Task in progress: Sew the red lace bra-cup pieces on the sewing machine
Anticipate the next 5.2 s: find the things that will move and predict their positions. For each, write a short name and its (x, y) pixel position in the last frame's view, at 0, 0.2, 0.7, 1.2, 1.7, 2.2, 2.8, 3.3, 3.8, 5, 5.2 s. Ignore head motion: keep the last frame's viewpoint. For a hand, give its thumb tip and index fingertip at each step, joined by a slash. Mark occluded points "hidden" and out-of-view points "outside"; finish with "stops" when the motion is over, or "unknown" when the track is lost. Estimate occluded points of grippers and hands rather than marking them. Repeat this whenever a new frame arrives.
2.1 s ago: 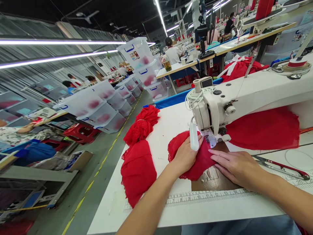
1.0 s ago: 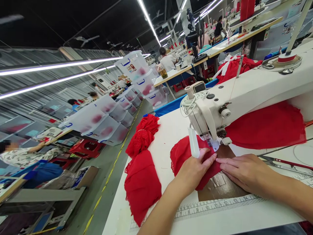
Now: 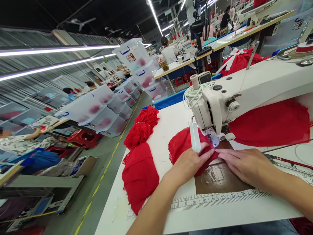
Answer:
red lace bra-cup piece: (191, 150) (190, 149) (190, 149) (190, 149) (189, 147) (189, 147) (189, 147) (188, 145) stops
left hand: (203, 156)/(214, 149) (201, 157)/(214, 150) (201, 157)/(214, 150) (202, 158)/(203, 160) (206, 162)/(205, 157) (216, 178)/(215, 154) (218, 176)/(215, 153) (215, 168)/(211, 146) (218, 167)/(209, 145) (217, 163)/(208, 142) (218, 163)/(208, 142)
right hand: (230, 158)/(218, 156) (232, 161)/(226, 165) (233, 161)/(230, 168) (235, 158)/(228, 164) (233, 162)/(228, 169) (232, 165)/(225, 170) (231, 162)/(227, 169) (230, 156)/(218, 157) (230, 157)/(217, 155) (230, 157)/(220, 156) (230, 157)/(221, 157)

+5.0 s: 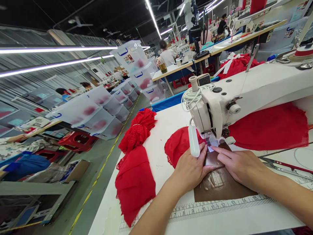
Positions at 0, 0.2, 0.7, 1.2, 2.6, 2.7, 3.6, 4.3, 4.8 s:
red lace bra-cup piece: (185, 148) (185, 147) (185, 147) (185, 147) (188, 164) (193, 175) (193, 178) stops
left hand: (217, 167)/(207, 146) (218, 168)/(207, 145) (218, 168)/(207, 146) (217, 166)/(206, 146) (201, 172)/(198, 174) (212, 177)/(203, 178) (202, 161)/(210, 150) stops

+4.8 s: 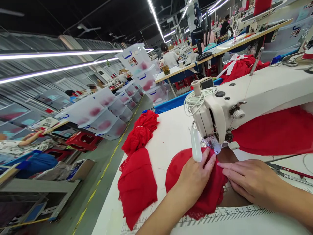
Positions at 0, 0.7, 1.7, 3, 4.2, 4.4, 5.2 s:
red lace bra-cup piece: (196, 182) (195, 180) (194, 176) (192, 168) (187, 162) (188, 161) (187, 169)
left hand: (203, 166)/(213, 155) (203, 163)/(213, 152) (228, 185)/(213, 157) (217, 173)/(210, 151) (210, 162)/(209, 151) (210, 161)/(209, 150) (210, 169)/(209, 153)
right hand: (232, 174)/(224, 175) (230, 172)/(222, 172) (232, 174)/(224, 175) (229, 166)/(220, 165) (228, 166)/(219, 164) (229, 165)/(219, 164) (235, 166)/(223, 166)

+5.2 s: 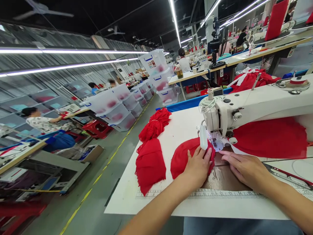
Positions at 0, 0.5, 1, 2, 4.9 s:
red lace bra-cup piece: (192, 159) (194, 185) (206, 198) (264, 140) (264, 139)
left hand: (211, 162)/(211, 150) (194, 153)/(194, 149) (202, 168)/(196, 168) (269, 162)/(274, 147) (151, 149)/(148, 150)
right hand: (232, 160)/(223, 160) (233, 161)/(223, 160) (221, 201)/(219, 200) (275, 126)/(266, 120) unknown

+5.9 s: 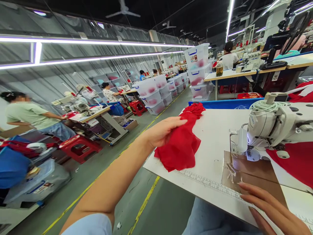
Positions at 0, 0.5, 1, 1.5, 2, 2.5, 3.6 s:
red lace bra-cup piece: (180, 144) (213, 170) (210, 171) (230, 176) (228, 176) (228, 177) (238, 184)
left hand: (188, 122)/(189, 125) (224, 156)/(220, 159) (221, 148)/(220, 152) (206, 163)/(202, 159) (202, 161)/(197, 161) (200, 162)/(202, 159) (212, 153)/(211, 157)

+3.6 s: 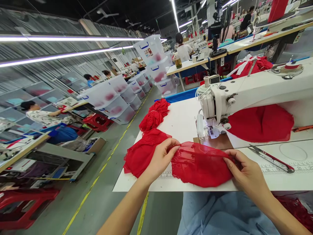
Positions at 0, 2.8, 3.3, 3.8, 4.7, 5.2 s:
red lace bra-cup piece: (202, 164) (256, 127) stops
red lace bra-cup piece: (144, 151) (144, 153) (191, 174) (190, 168) (185, 154) (192, 159)
left hand: (177, 145)/(179, 148) (146, 130)/(142, 142) (189, 156)/(184, 154) (182, 139)/(184, 146) (162, 148)/(173, 144) (169, 165)/(174, 154)
right hand: (226, 158)/(223, 156) (213, 177)/(205, 174) (197, 155)/(194, 152) (201, 154)/(197, 147) (203, 157)/(200, 140) (206, 157)/(204, 144)

